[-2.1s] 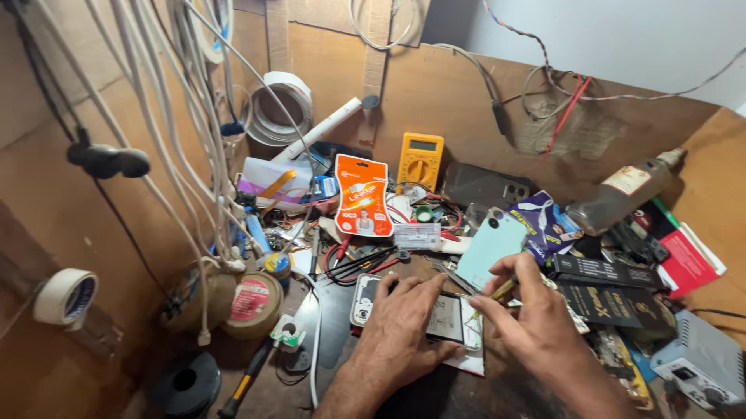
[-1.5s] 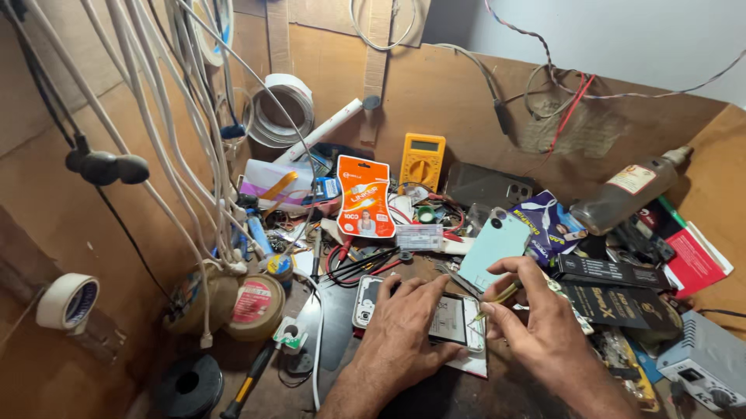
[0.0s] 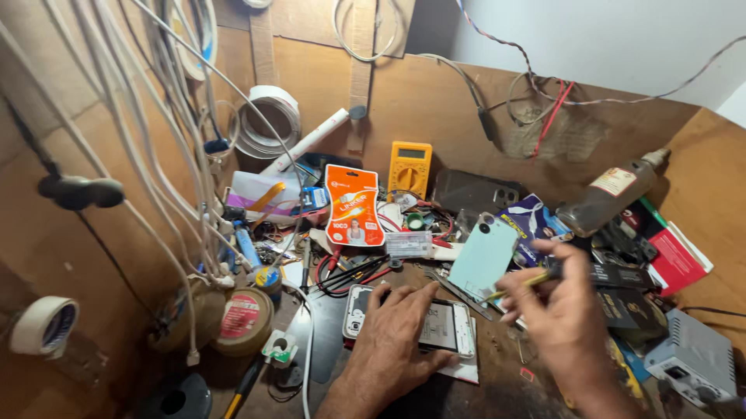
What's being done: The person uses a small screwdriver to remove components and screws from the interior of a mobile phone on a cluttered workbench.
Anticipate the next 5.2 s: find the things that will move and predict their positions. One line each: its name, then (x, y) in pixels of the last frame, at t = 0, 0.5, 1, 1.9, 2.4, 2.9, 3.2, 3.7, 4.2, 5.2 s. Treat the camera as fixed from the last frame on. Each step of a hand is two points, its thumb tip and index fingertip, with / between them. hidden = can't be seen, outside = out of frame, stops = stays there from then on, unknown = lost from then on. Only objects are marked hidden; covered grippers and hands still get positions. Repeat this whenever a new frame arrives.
small yellow screwdriver with black cap: (528, 283) (520, 329) (509, 328) (476, 299) (475, 301) (481, 299) (478, 296) (475, 299) (474, 299) (498, 279)
right hand: (510, 278)/(533, 246) (494, 329)/(509, 321) (489, 330)/(502, 319) (460, 297)/(470, 295) (458, 300)/(472, 302) (462, 296)/(470, 301) (457, 297)/(464, 302) (455, 297)/(469, 301) (455, 297)/(468, 298) (496, 278)/(522, 248)

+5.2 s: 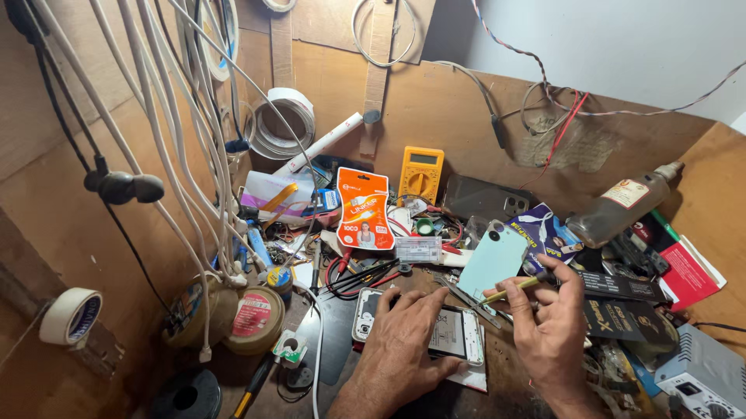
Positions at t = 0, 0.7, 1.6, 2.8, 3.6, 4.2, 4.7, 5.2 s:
small yellow screwdriver with black cap: (513, 290) (509, 297) (488, 283) (491, 285) (490, 282) (529, 285) (540, 334) (525, 343)
right hand: (511, 288)/(538, 260) (509, 297)/(532, 267) (476, 286)/(492, 266) (476, 285)/(496, 264) (476, 284)/(495, 264) (516, 280)/(546, 245) (514, 331)/(527, 328) (497, 347)/(511, 343)

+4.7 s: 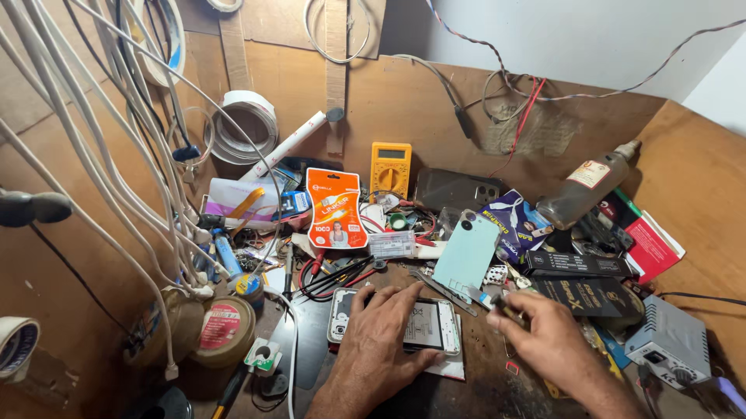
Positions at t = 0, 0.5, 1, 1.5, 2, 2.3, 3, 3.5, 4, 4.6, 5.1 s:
small yellow screwdriver with black cap: (514, 318) (501, 327) (503, 330) (505, 328) (500, 328) (500, 325) (502, 323) (497, 321) (497, 309) (489, 308) (475, 304)
right hand: (489, 317)/(502, 313) (474, 334)/(488, 329) (479, 332)/(496, 329) (480, 330)/(494, 321) (475, 331)/(493, 330) (484, 326)/(495, 323) (478, 325)/(493, 317) (479, 322)/(492, 320) (479, 303)/(487, 302) (466, 306)/(472, 312) (455, 300)/(456, 303)

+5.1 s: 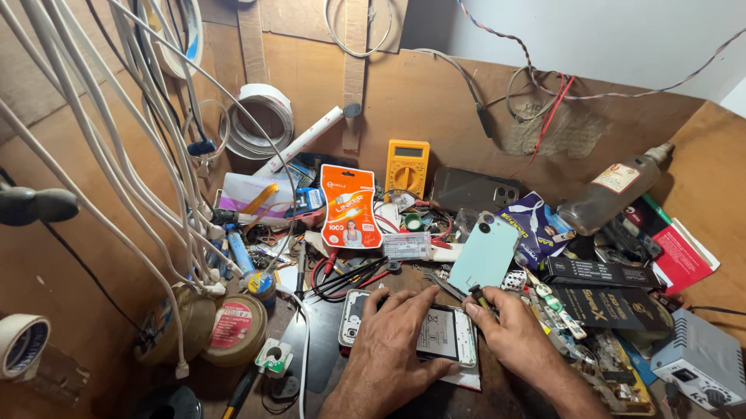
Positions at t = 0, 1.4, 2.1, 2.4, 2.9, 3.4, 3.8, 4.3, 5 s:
small yellow screwdriver with black cap: (490, 310) (512, 295) (505, 289) (505, 290) (503, 293) (495, 293) (489, 287) (490, 284) (499, 283)
right hand: (469, 305)/(469, 307) (490, 291)/(481, 288) (504, 287)/(523, 259) (504, 288)/(522, 262) (506, 289)/(525, 263) (492, 288)/(506, 266) (480, 289)/(483, 263) (474, 282)/(491, 263) (481, 282)/(499, 263)

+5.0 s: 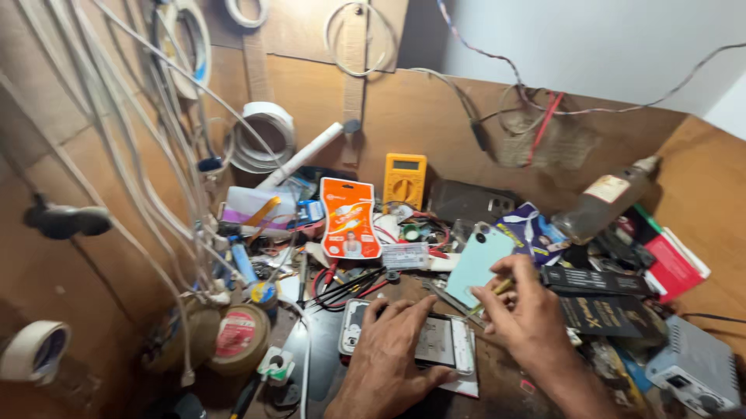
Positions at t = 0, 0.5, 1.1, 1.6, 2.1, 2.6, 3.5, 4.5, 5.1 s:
small yellow screwdriver with black cap: (494, 292) (487, 294) (486, 296) (525, 285) (527, 314) (520, 324) (521, 324) (507, 335) (490, 326)
left hand: (448, 379)/(430, 298) (444, 379)/(429, 297) (446, 379)/(430, 299) (449, 382)/(433, 301) (443, 381)/(430, 295) (443, 364)/(413, 281) (436, 360)/(412, 285) stops
right hand: (477, 291)/(494, 272) (474, 300)/(487, 276) (471, 292)/(491, 272) (518, 281)/(545, 255) (523, 307)/(547, 284) (519, 316)/(546, 293) (504, 325)/(511, 321) (482, 339)/(500, 344) (473, 327)/(478, 328)

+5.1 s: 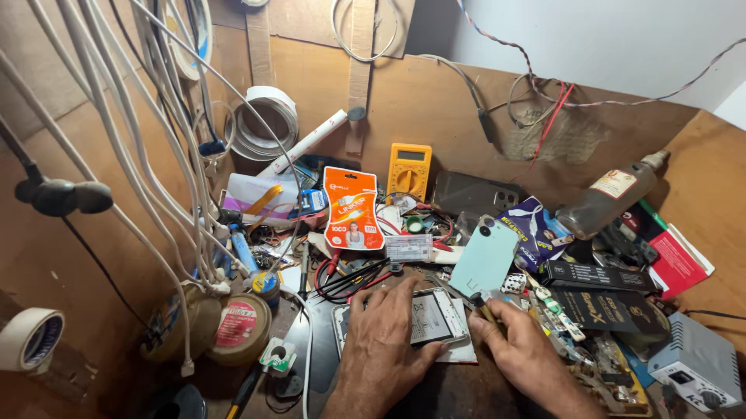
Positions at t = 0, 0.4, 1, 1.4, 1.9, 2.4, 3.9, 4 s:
small yellow screwdriver with black cap: (492, 320) (483, 324) (487, 321) (482, 322) (512, 300) (498, 311) stops
right hand: (474, 321)/(479, 322) (464, 325)/(476, 332) (467, 324)/(472, 328) (464, 326)/(471, 330) (495, 301)/(489, 301) (496, 313)/(523, 276) (498, 315)/(523, 283) (500, 313)/(525, 283)

